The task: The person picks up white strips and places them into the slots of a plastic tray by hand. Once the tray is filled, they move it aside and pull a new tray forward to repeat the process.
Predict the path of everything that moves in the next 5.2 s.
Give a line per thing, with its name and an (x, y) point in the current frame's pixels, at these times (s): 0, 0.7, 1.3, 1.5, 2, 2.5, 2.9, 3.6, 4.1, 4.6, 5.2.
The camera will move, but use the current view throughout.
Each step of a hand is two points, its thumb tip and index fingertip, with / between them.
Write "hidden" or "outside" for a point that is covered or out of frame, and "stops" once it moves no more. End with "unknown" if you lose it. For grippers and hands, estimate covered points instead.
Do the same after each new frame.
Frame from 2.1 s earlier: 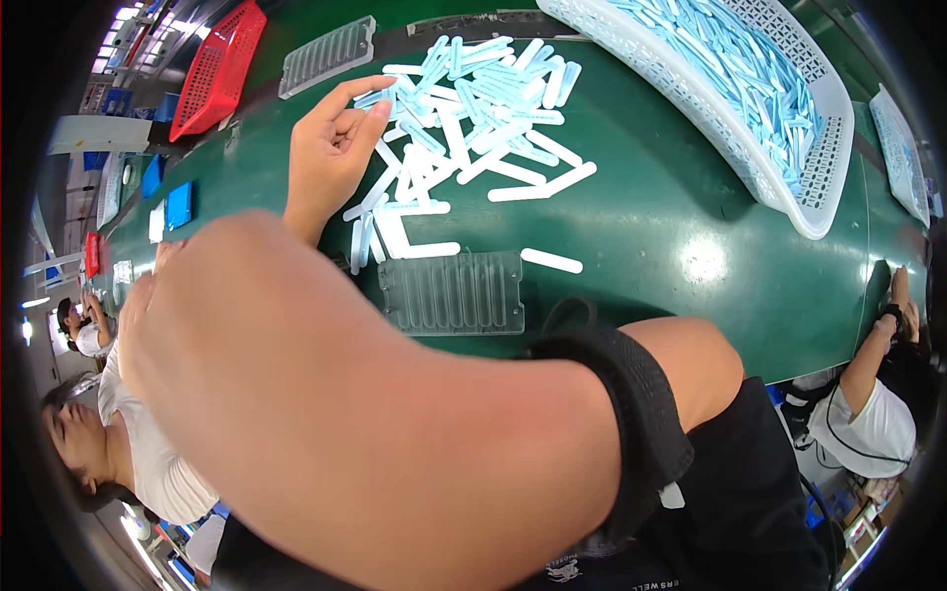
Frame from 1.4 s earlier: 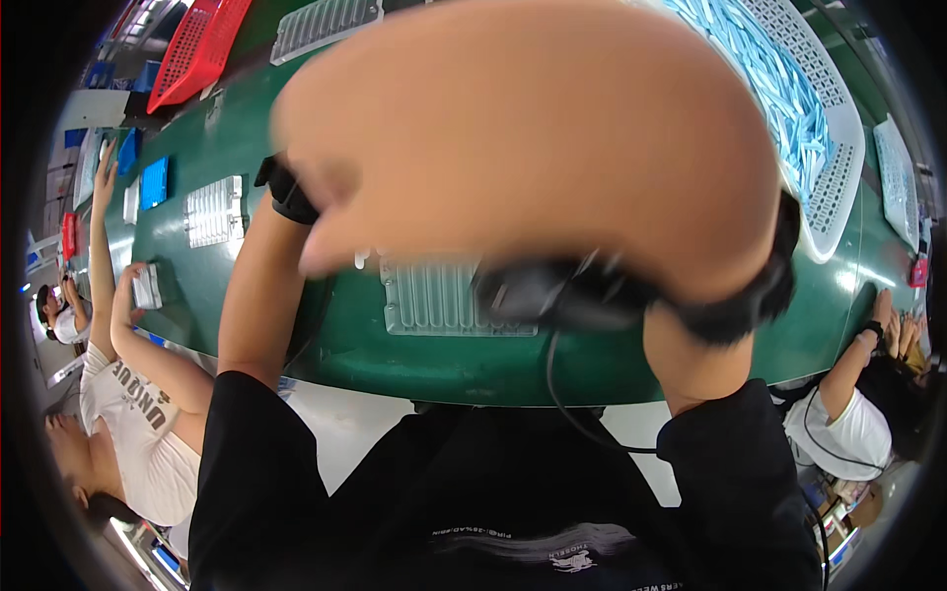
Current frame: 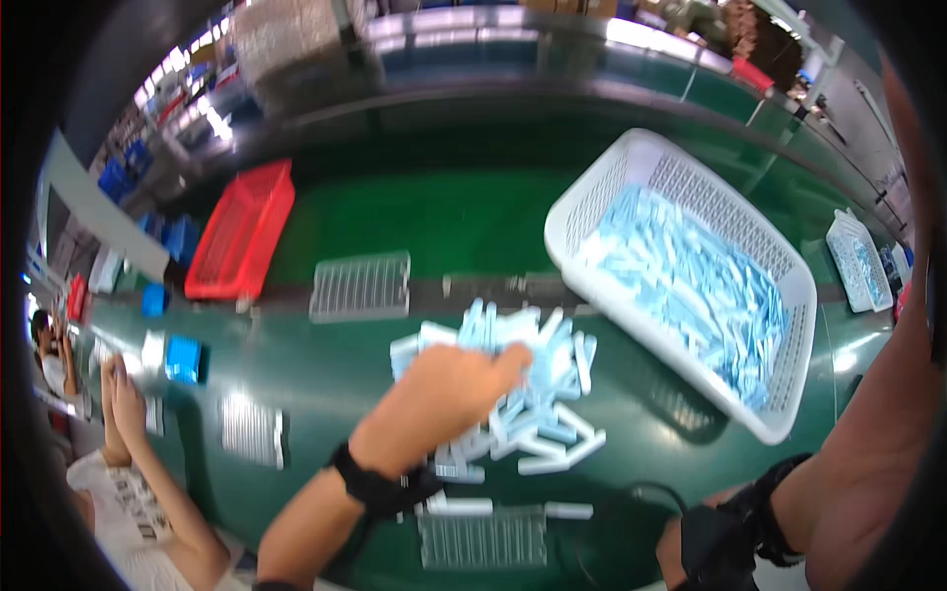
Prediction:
white and blue strip: hidden hidden hidden hidden hidden (529, 336) (495, 304) (457, 292) (465, 268) (466, 266) (466, 292)
white and blue strip: hidden hidden hidden hidden hidden hidden (526, 260) (489, 282) (505, 282) (507, 268) (502, 269)
left hand: (505, 386)/(508, 367) (516, 384)/(517, 366) (506, 379)/(506, 361) (509, 382)/(500, 367) (508, 385)/(506, 366) (512, 361)/(508, 349) (488, 296)/(492, 287) (447, 276)/(470, 286) (461, 282)/(476, 291) (470, 293)/(485, 291) (456, 297)/(455, 304)
right hand: (480, 413)/(450, 97) (751, 391)/(844, 79) (705, 306)/outside (692, 275)/outside (812, 231)/(827, 55) (591, 282)/(578, 256) (523, 273)/(525, 264) (522, 272)/(494, 252) (528, 253)/(511, 257) (537, 228)/(504, 248) (533, 257)/(517, 262)

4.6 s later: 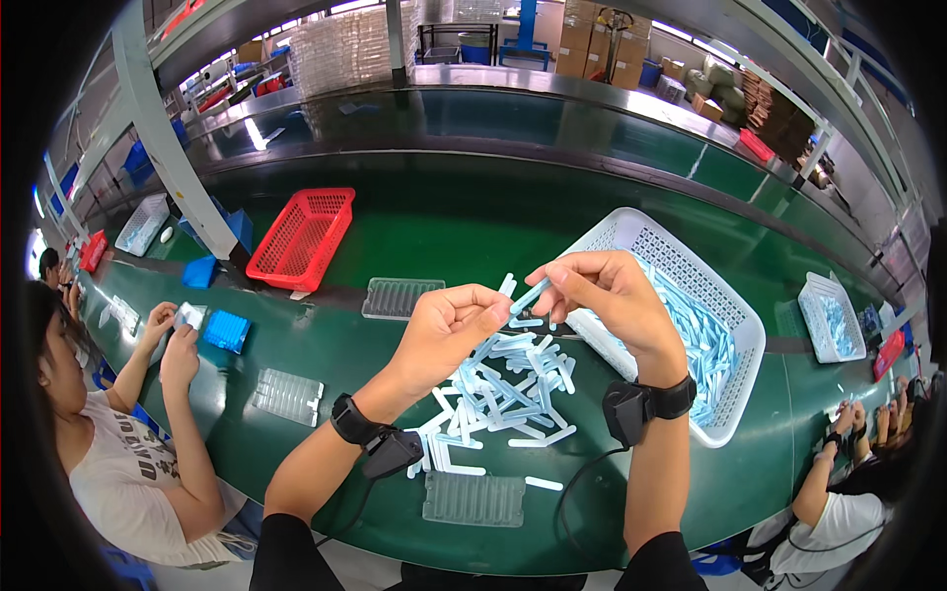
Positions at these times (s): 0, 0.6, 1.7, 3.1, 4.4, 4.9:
white and blue strip: (505, 291) (501, 308) (469, 487) (484, 485) stops
white and blue strip: (530, 295) (526, 294) (493, 484) (505, 487) stops
white and blue strip: hidden hidden hidden (533, 404) (544, 456) (546, 449)
left hand: (505, 307)/(513, 310) (495, 311)/(491, 318) (467, 514)/(465, 486) (461, 378)/(463, 356) (477, 422)/(508, 412) (472, 429)/(506, 422)
right hand: (551, 272)/(529, 283) (547, 289)/(536, 293) (510, 523)/(501, 497) (554, 414)/(555, 407) (565, 450)/(559, 443) (566, 439)/(570, 440)

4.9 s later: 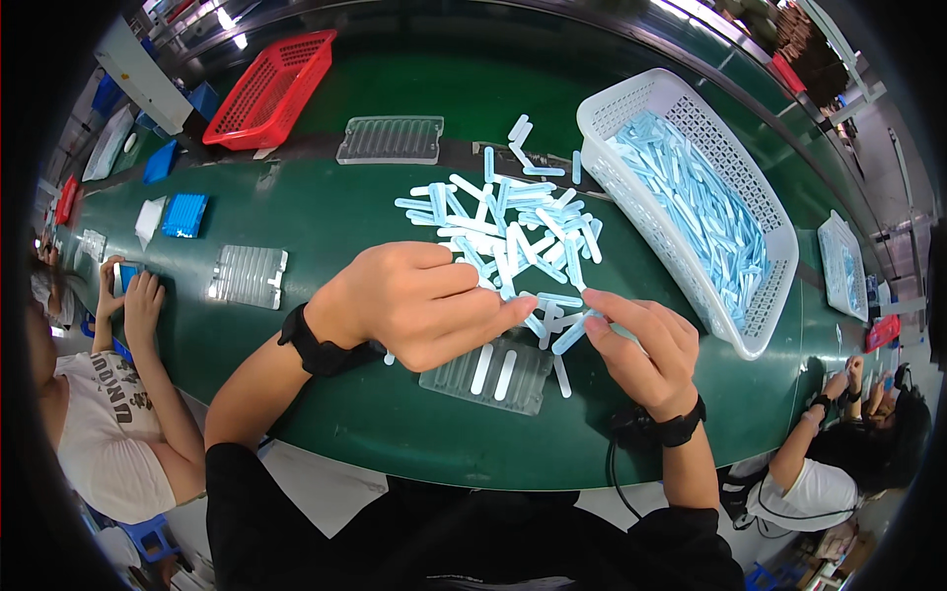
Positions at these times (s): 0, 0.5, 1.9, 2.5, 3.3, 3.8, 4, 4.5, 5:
white and blue strip: hidden (509, 300) (474, 374) stops
white and blue strip: (573, 334) (563, 322) (525, 376) stops
white and blue strip: hidden hidden hidden hidden (496, 357) (451, 364) (463, 367) stops
white and blue strip: hidden hidden hidden hidden (555, 341) (541, 360) (536, 358) (531, 316) (534, 336)
left hand: (477, 301)/(524, 293) (488, 288)/(513, 278) (463, 419)/(467, 396) (444, 299)/(449, 291) (468, 351)/(481, 343) (454, 363)/(463, 346) (471, 369)/(464, 349) (462, 417)/(463, 371) (458, 419)/(466, 369)
right hand: (593, 323)/(601, 324) (592, 329)/(588, 323) (553, 420)/(546, 400) (599, 329)/(587, 312) (553, 357)/(551, 362) (574, 368)/(568, 360) (574, 371)/(560, 360) (542, 353)/(545, 333) (546, 321)/(543, 319)

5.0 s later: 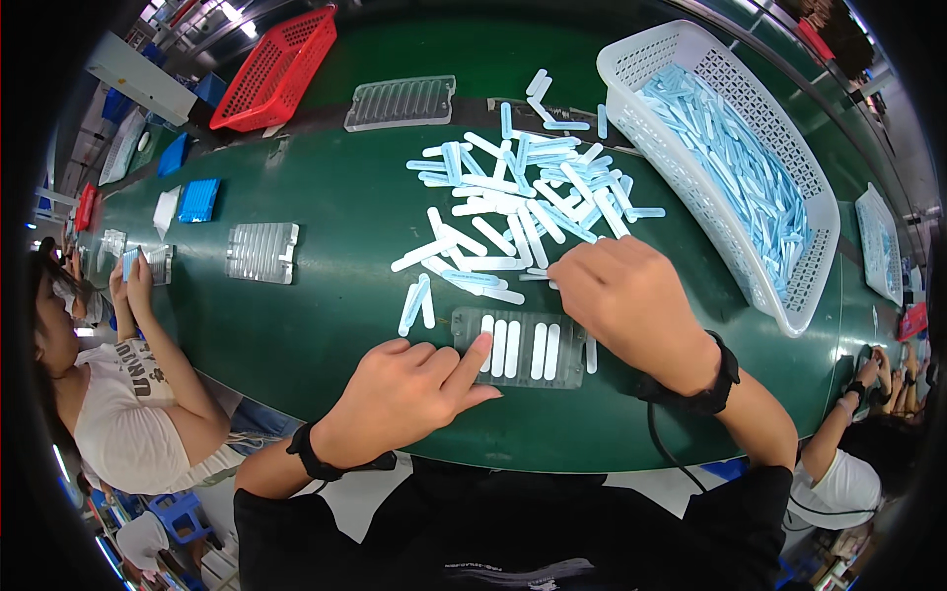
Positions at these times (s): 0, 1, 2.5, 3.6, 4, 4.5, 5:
white and blue strip: (539, 350) (539, 350) (539, 350) (539, 350) (539, 350) (539, 350) (536, 331)
white and blue strip: (557, 302) (561, 345) (563, 353) stops
white and blue strip: hidden hidden (458, 281) (470, 263) (464, 297) (473, 338) (477, 343)
white and blue strip: hidden hidden (612, 269) (605, 279) (598, 308) (578, 320) (557, 328)
left hand: (479, 393)/(486, 339) (481, 387)/(483, 336) (454, 284)/(446, 274) (451, 266)/(442, 264) (449, 278)/(448, 283) (480, 339)/(469, 306) (470, 394)/(484, 347)
right hand: (573, 287)/(570, 285) (604, 344)/(581, 330) (631, 278)/(641, 276) (624, 283)/(631, 283) (602, 323)/(596, 310) (587, 356)/(583, 332) (542, 393)/(538, 348)

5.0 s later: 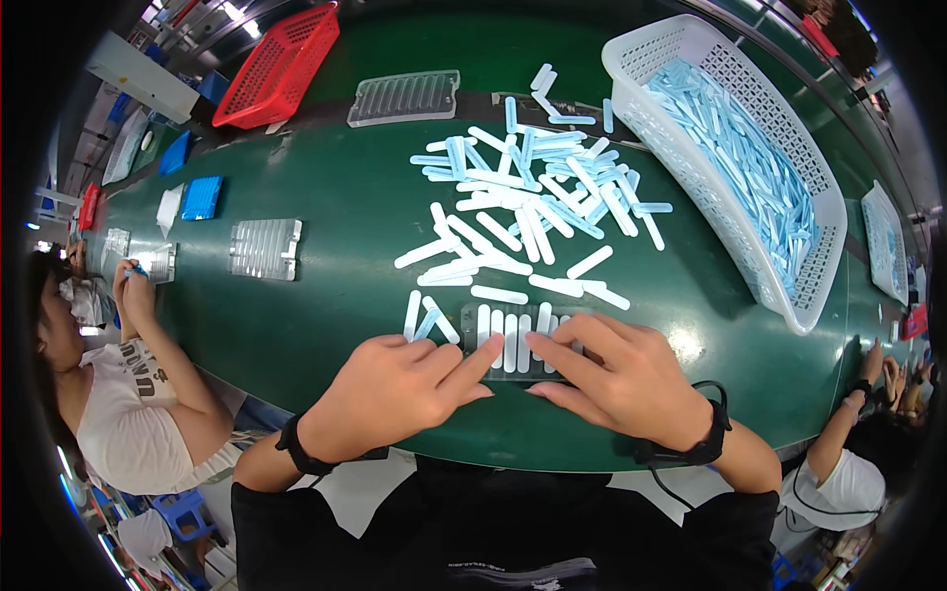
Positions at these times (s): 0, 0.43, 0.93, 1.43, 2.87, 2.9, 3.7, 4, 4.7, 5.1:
clear slotted plastic tray: (525, 343) (525, 343) (519, 356) (420, 228) (263, 183) stops
clear slotted plastic tray: (265, 248) (265, 248) (265, 248) (264, 250) (321, 326) stops
white and blue strip: (543, 328) (537, 353) (537, 353) hidden hidden hidden hidden hidden hidden hidden
white and blue strip: (564, 325) (577, 356) (577, 356) hidden hidden hidden hidden hidden hidden hidden
left hand: (475, 392)/(490, 344) (468, 387)/(479, 354) (460, 406)/(482, 377) (301, 276)/(259, 229) (526, 308)/(490, 323) (540, 306)/(499, 324) (621, 300)/(570, 329) (627, 299)/(581, 332) (590, 357)/(554, 335) (618, 451)/(655, 371)
right hand: (548, 391)/(545, 345) (572, 402)/(547, 377) (558, 398)/(539, 315) (456, 284)/(459, 178) outside outside outside outside/(474, 13) outside/(469, 22) (470, 217)/(472, 216)

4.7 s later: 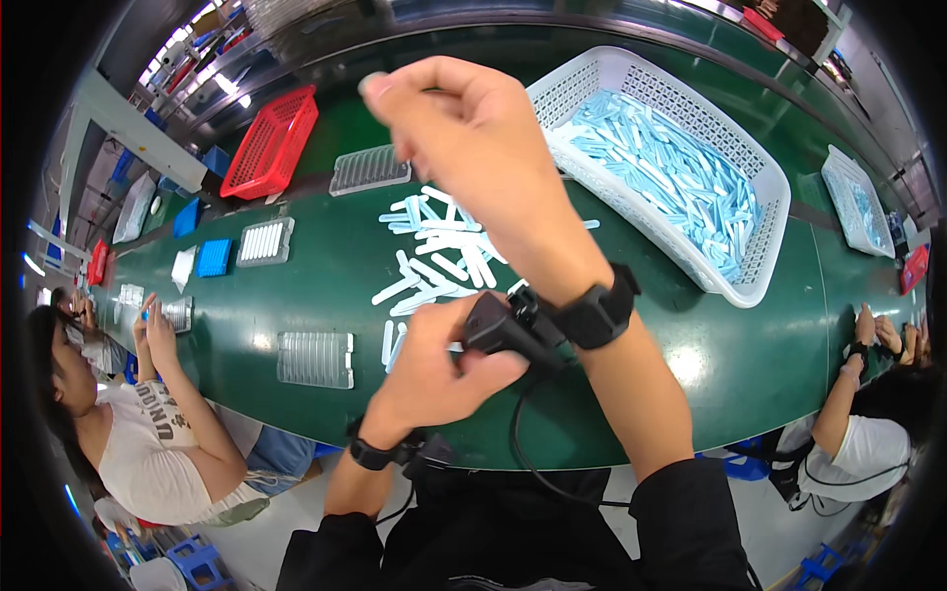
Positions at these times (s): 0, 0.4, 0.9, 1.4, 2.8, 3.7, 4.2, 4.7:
clear slotted plastic tray: (315, 359) (315, 359) (315, 359) (315, 359) (315, 359) (315, 359) (321, 401) (508, 386)
left hand: (507, 344)/(484, 335) (540, 419)/(537, 335) (524, 362)/(510, 342) (572, 391)/(522, 376) (676, 440)/(611, 451) (396, 256)/(384, 245) (329, 409)/(293, 380) (501, 389)/(468, 361)
right hand: (360, 97)/(374, 121) (418, 257)/(418, 256) (422, 335)/(426, 344) (436, 456)/(444, 463) outside (488, 307)/(506, 297) (534, 284)/(551, 273) (550, 307)/(559, 290)

